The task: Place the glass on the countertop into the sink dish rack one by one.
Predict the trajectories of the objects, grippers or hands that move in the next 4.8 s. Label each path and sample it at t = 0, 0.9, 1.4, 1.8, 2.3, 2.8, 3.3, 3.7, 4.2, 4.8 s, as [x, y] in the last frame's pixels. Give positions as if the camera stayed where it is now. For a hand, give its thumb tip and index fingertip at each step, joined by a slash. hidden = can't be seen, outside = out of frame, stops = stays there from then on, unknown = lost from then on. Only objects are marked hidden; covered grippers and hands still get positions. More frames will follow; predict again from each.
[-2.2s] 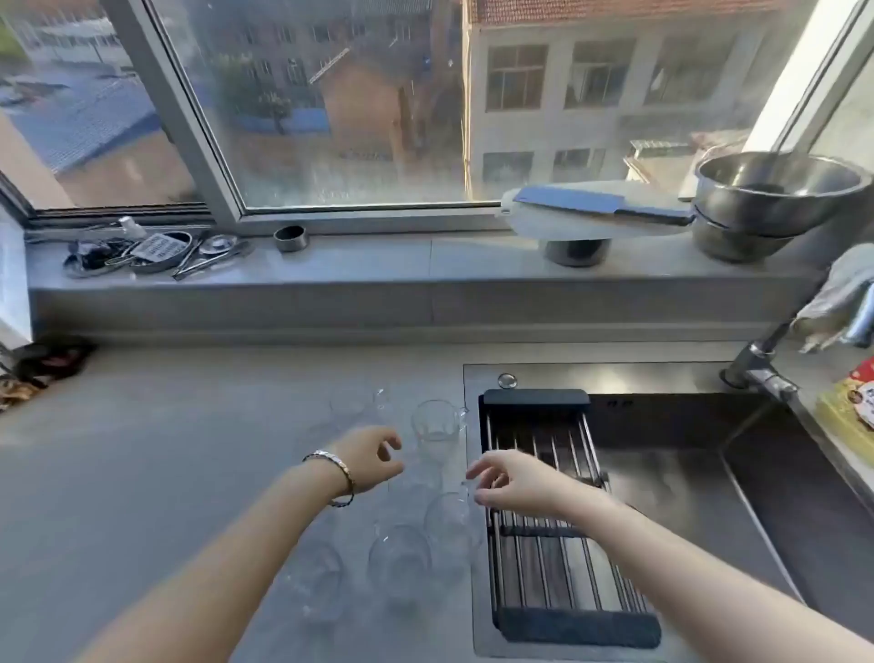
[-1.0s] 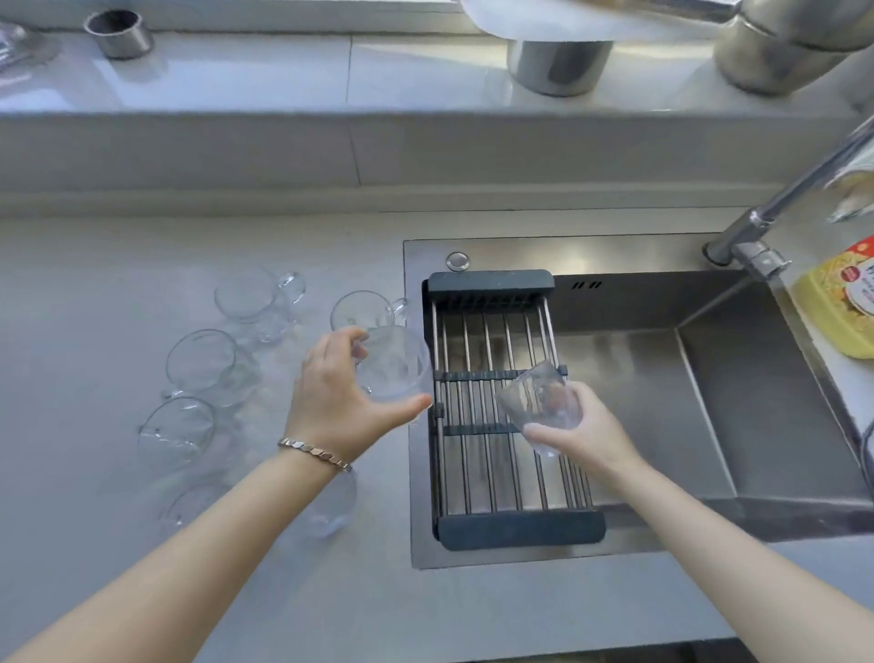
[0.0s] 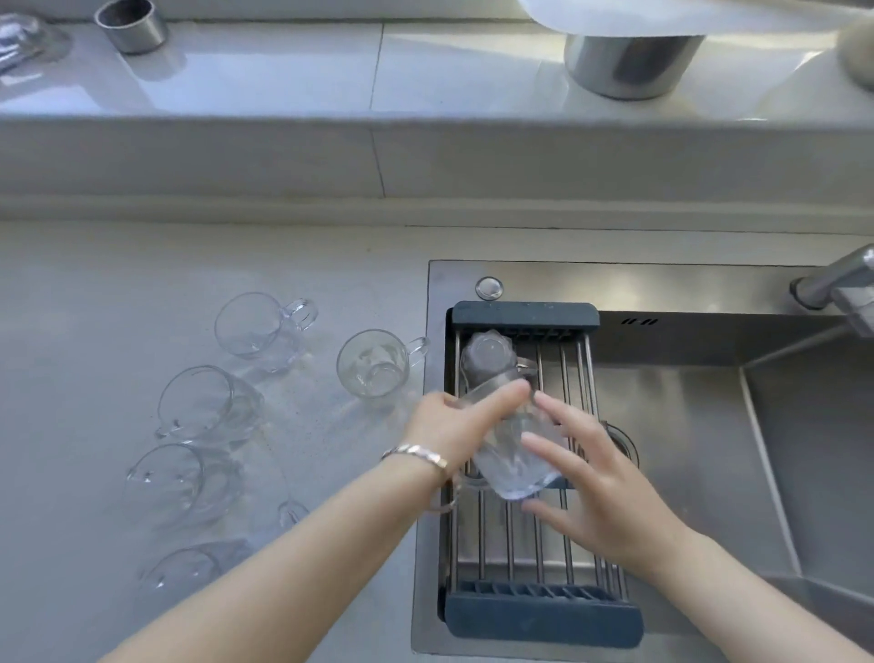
clear glass mug: [511, 440] [540, 353] [540, 369] [561, 357] stops
clear glass mug: [373, 365] [373, 365] [373, 365] [375, 369] [502, 462] [504, 430] [492, 416] [492, 416] [495, 407] [489, 413]
clear glass mug: [208, 406] [208, 406] [208, 406] [222, 394] [286, 412] [384, 446] [417, 455] [579, 443] [560, 406] [563, 416]
left hand: [526, 389]/[481, 410] [474, 422]/[491, 364] [440, 400]/[459, 363] [259, 404]/[212, 335] [314, 440]/[292, 373] [407, 469]/[397, 388] [443, 470]/[413, 380] [529, 406]/[505, 375] [492, 425]/[498, 380] [333, 439]/[328, 395]
right hand: [520, 496]/[513, 421] [540, 373]/[539, 314] [529, 382]/[533, 334] [342, 410]/[407, 350] [486, 502]/[509, 432] [478, 411]/[524, 406] [496, 498]/[511, 419] [558, 479]/[589, 407] [535, 411]/[587, 397] [414, 557]/[408, 490]

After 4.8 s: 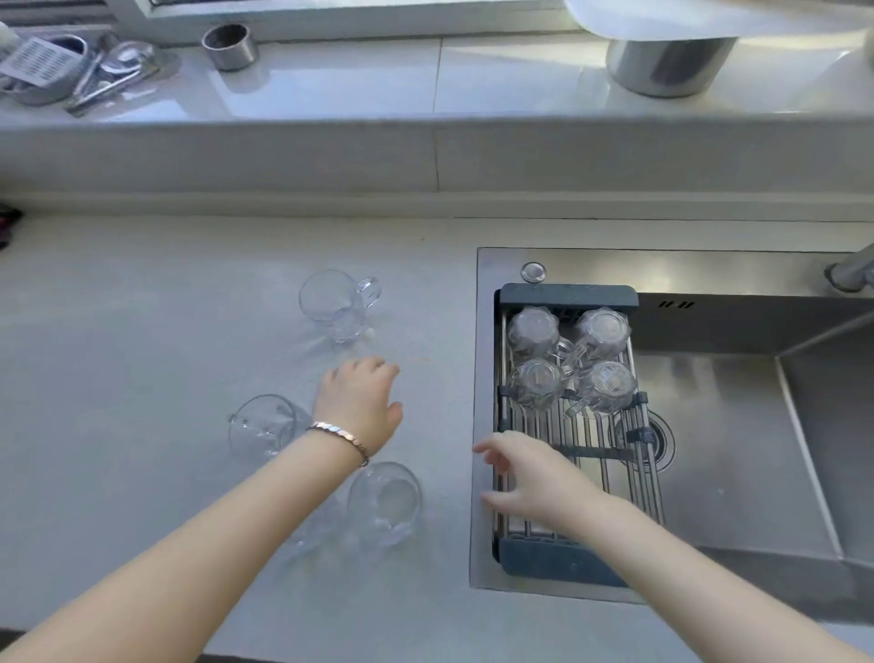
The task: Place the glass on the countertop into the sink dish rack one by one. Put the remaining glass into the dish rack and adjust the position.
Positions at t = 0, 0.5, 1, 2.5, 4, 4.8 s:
clear glass mug: [384, 502] [405, 503] [594, 474] [559, 443] [550, 443] [550, 443]
clear glass mug: [266, 428] [292, 421] [441, 450] [637, 468] [615, 444] [615, 444]
clear glass mug: [311, 526] [311, 526] [311, 526] [311, 526] [295, 493] [218, 363]
left hand: [401, 393]/[395, 357] [312, 439]/[281, 382] [464, 470]/[453, 395] [554, 464]/[571, 410] [352, 515]/[323, 468] [293, 387]/[276, 342]
right hand: [476, 493]/[467, 439] [391, 555]/[404, 463] [571, 476]/[607, 444] [651, 490]/[622, 426] [521, 457]/[502, 437] [315, 334]/[365, 298]

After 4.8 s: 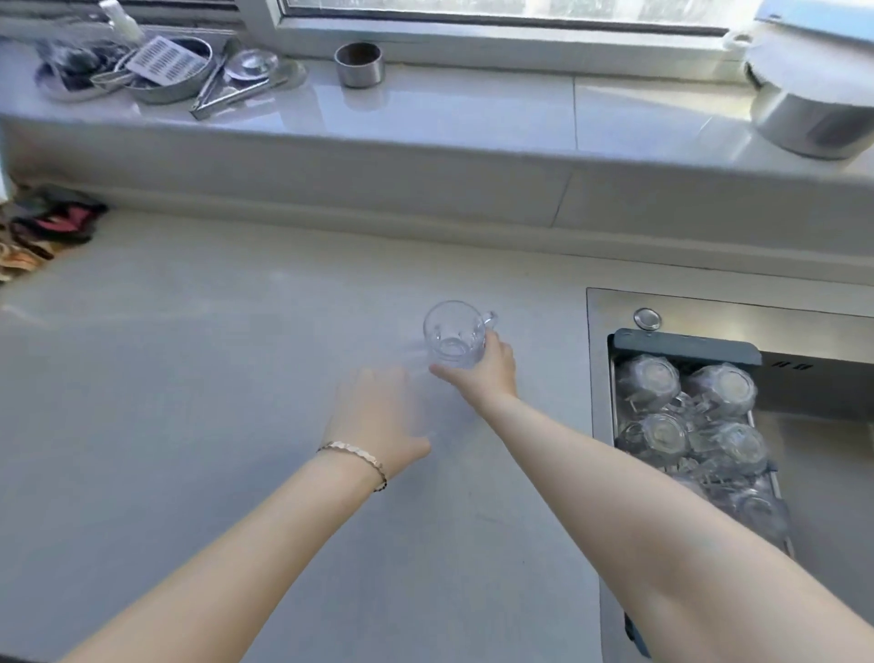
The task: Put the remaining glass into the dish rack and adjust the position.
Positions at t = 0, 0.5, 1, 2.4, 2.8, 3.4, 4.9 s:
clear glass mug: [720, 391] [720, 391] [720, 391] [720, 391] [720, 391] [720, 391] [803, 389]
clear glass mug: [455, 334] [705, 535] [720, 584] [682, 579] [682, 582] [679, 580] [667, 576]
clear glass mug: [385, 403] [492, 475] [615, 577] [778, 579] [776, 594] [744, 592] [742, 589]
left hand: [433, 428]/[408, 376] [519, 497]/[498, 424] [647, 604]/[615, 512] [704, 603]/[698, 543] [697, 609]/[696, 539] [701, 608]/[691, 536] [655, 396]/[662, 356]
right hand: [431, 366]/[475, 331] [664, 582]/[695, 508] [697, 589]/[739, 552] [780, 611]/[768, 528] [798, 629]/[760, 548] [737, 627]/[721, 554] [786, 406]/[815, 367]

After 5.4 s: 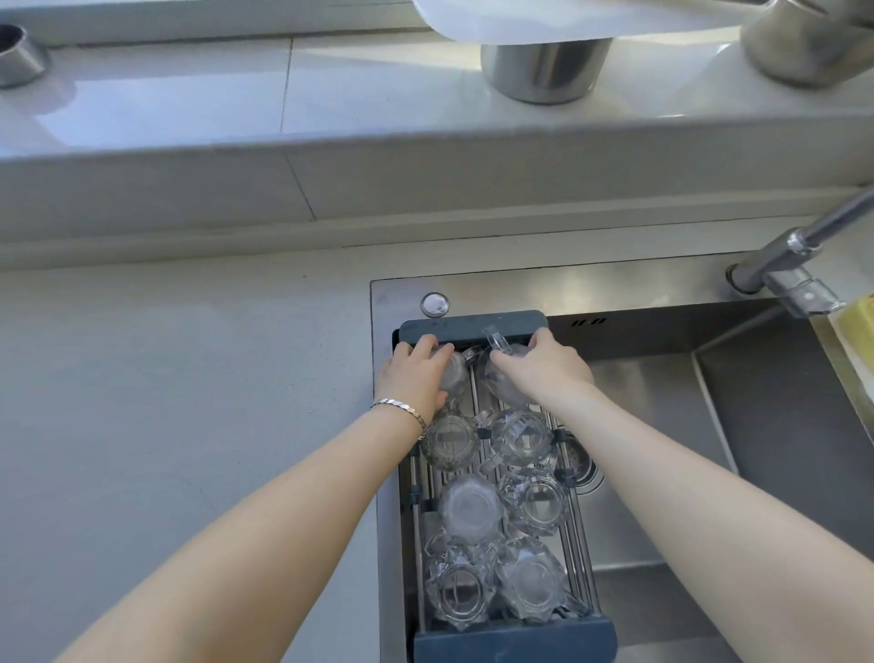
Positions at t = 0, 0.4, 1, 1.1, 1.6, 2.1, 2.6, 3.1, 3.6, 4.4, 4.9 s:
clear glass mug: [522, 437] [522, 437] [522, 437] [522, 437] [522, 437] [509, 437] [557, 434] [507, 435] stops
clear glass mug: [470, 507] [470, 507] [470, 507] [470, 507] [470, 507] [470, 507] [470, 507] [470, 507] [470, 507] [473, 490] [469, 487]
left hand: [444, 386]/[448, 334] [446, 385]/[449, 336] [446, 387]/[448, 337] [446, 388]/[448, 338] [449, 384]/[444, 329] [454, 461]/[464, 402] [454, 454]/[457, 397] [452, 458]/[457, 400] [454, 450]/[453, 393] [464, 518]/[499, 503] [488, 507]/[441, 470]
right hand: [494, 350]/[531, 346] [504, 339]/[520, 355] [507, 359]/[518, 386] [516, 348]/[521, 383] [498, 387]/[526, 359] [517, 457]/[488, 411] [542, 400]/[568, 395] [512, 403]/[530, 445] [497, 452]/[526, 409] [506, 511]/[543, 453] [514, 522]/[550, 457]

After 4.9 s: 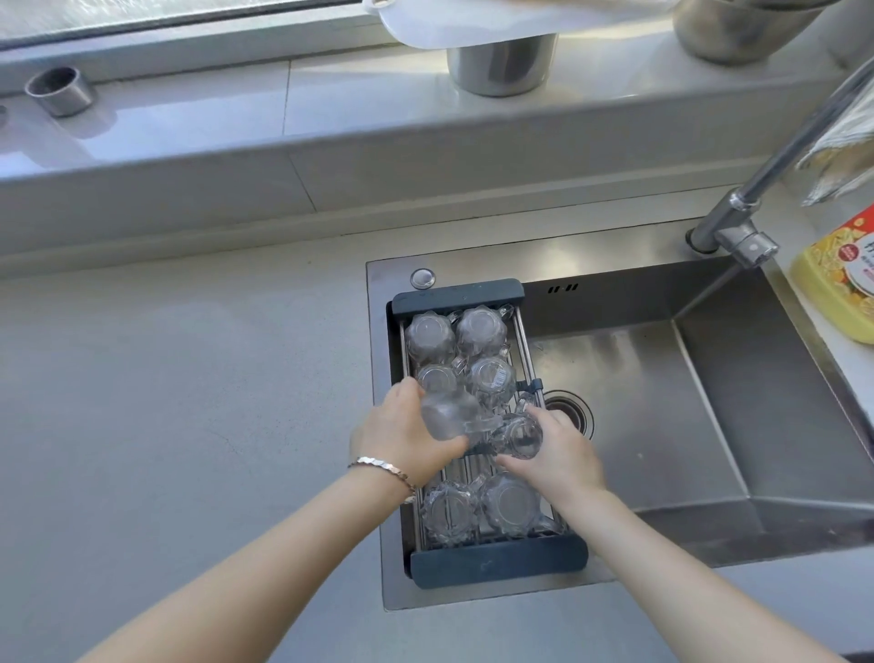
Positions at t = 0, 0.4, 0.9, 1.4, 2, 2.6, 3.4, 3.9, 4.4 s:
clear glass mug: [448, 414] [450, 432] [449, 441] stops
left hand: [464, 428]/[424, 402] [467, 429]/[437, 413] [453, 454]/[435, 403] [455, 457]/[433, 399] [454, 529]/[453, 474] [460, 527]/[457, 472] [458, 534]/[458, 480] [459, 531]/[459, 475] [455, 514]/[455, 465]
right hand: [494, 453]/[526, 400] [492, 454]/[526, 402] [485, 454]/[515, 401] [518, 457]/[538, 407] [489, 525]/[509, 465] [485, 522]/[518, 475] [533, 513]/[483, 471] [493, 519]/[528, 469] [500, 508]/[526, 501]

